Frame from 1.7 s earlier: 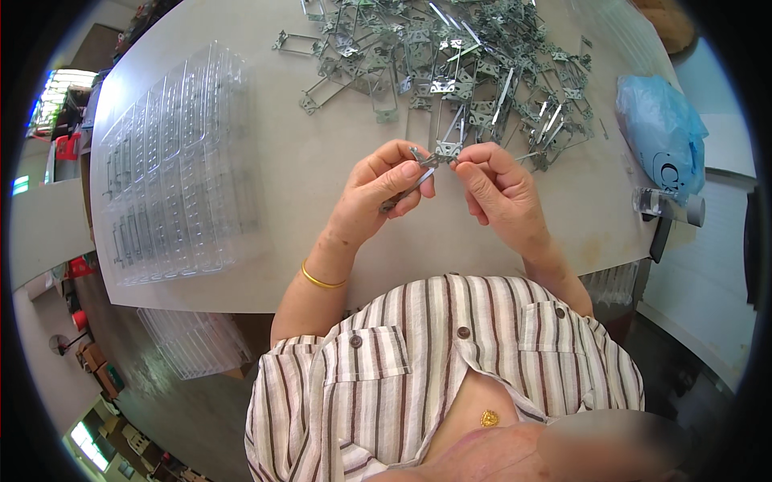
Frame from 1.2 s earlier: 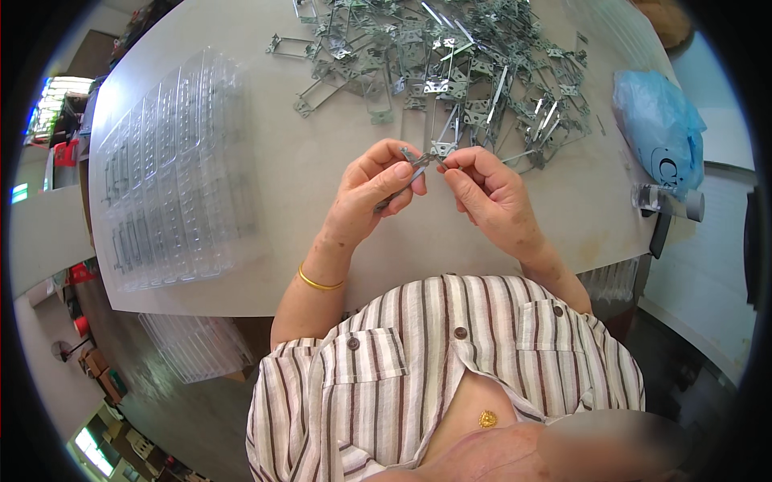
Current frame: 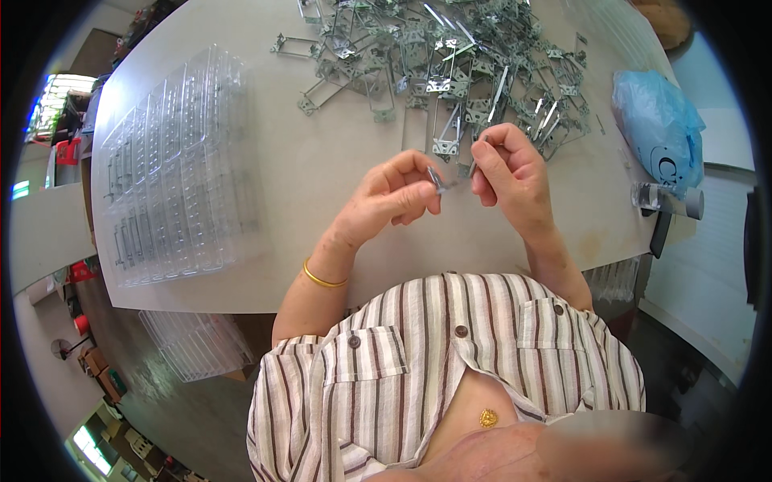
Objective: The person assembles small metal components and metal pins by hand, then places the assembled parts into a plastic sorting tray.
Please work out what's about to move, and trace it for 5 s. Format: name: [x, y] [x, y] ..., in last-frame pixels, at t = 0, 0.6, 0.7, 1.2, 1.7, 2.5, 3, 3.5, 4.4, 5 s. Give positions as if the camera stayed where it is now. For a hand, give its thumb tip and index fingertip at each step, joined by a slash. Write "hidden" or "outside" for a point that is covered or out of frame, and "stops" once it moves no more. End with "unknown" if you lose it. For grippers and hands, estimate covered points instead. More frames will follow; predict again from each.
rectangular metal bracket: [434, 182] [413, 188] [416, 187] [415, 179] [423, 164] [423, 179] [432, 174] [445, 176] [426, 177] [426, 169]
thin metal pin: [473, 167] [453, 169] [452, 173] [467, 171] [473, 167] [485, 159] [472, 154] [481, 159] [471, 156] [465, 155]
left hand: [433, 189]/[438, 180] [417, 170]/[430, 157] [423, 179]/[434, 159] [423, 190]/[429, 153] [416, 186]/[412, 133] [412, 166]/[422, 187] [419, 175]/[429, 184] [434, 192]/[436, 199] [421, 189]/[432, 190] [413, 174]/[425, 174]
right hand: [476, 149]/[475, 154] [458, 178]/[468, 172] [455, 179]/[466, 176] [461, 178]/[466, 186] [471, 160]/[466, 163] [484, 165]/[491, 156] [481, 164]/[485, 158] [476, 168]/[472, 154] [497, 149]/[489, 152] [477, 165]/[469, 159]

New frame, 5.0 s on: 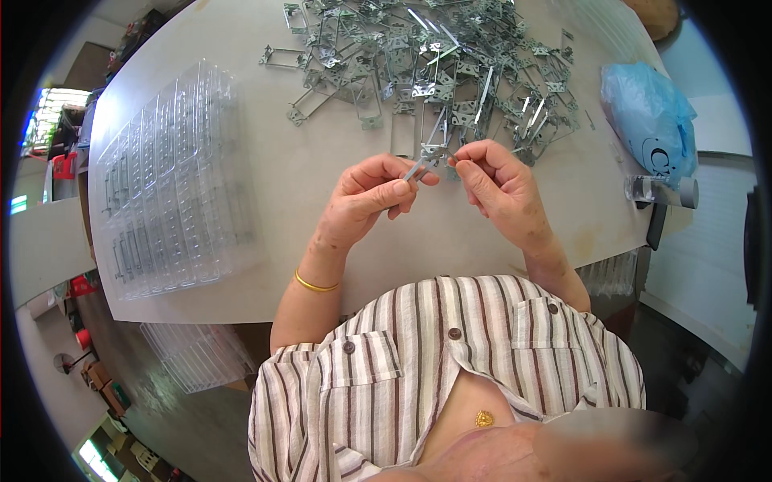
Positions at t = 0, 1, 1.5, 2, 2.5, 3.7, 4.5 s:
rectangular metal bracket: [413, 175] [441, 212] [418, 180] [428, 181] [423, 179] [462, 170] [400, 181]
thin metal pin: [451, 158] [470, 194] [460, 164] [451, 168] hidden hidden [534, 125]
left hand: [399, 180]/[412, 179] [425, 222]/[419, 226] [405, 180]/[412, 190] [416, 195]/[418, 197] [421, 196]/[419, 185] [434, 180]/[434, 167] [408, 181]/[403, 171]
right hand: [463, 168]/[456, 162] [463, 165]/[461, 180] [478, 169]/[484, 165] [455, 175]/[457, 175] [467, 179]/[468, 193] [500, 153]/[496, 155] [527, 148]/[516, 146]

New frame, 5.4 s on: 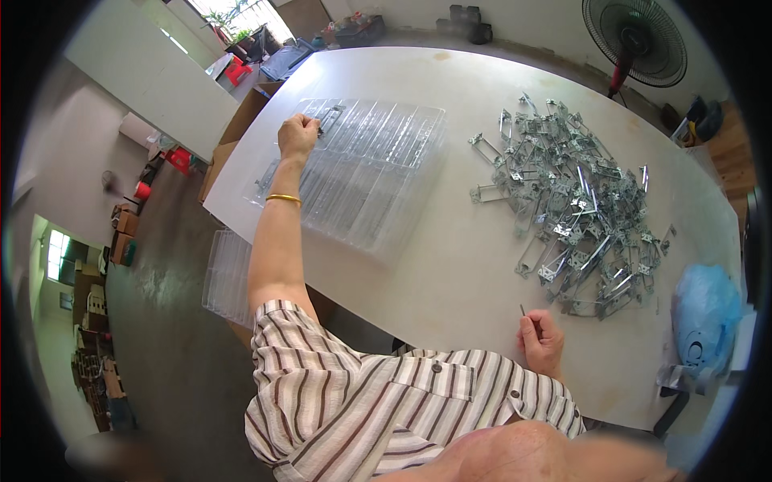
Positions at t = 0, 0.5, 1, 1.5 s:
left hand: [319, 119]/[312, 126] [328, 124]/[321, 128] [331, 130]/[325, 131] [380, 125]/[378, 125]

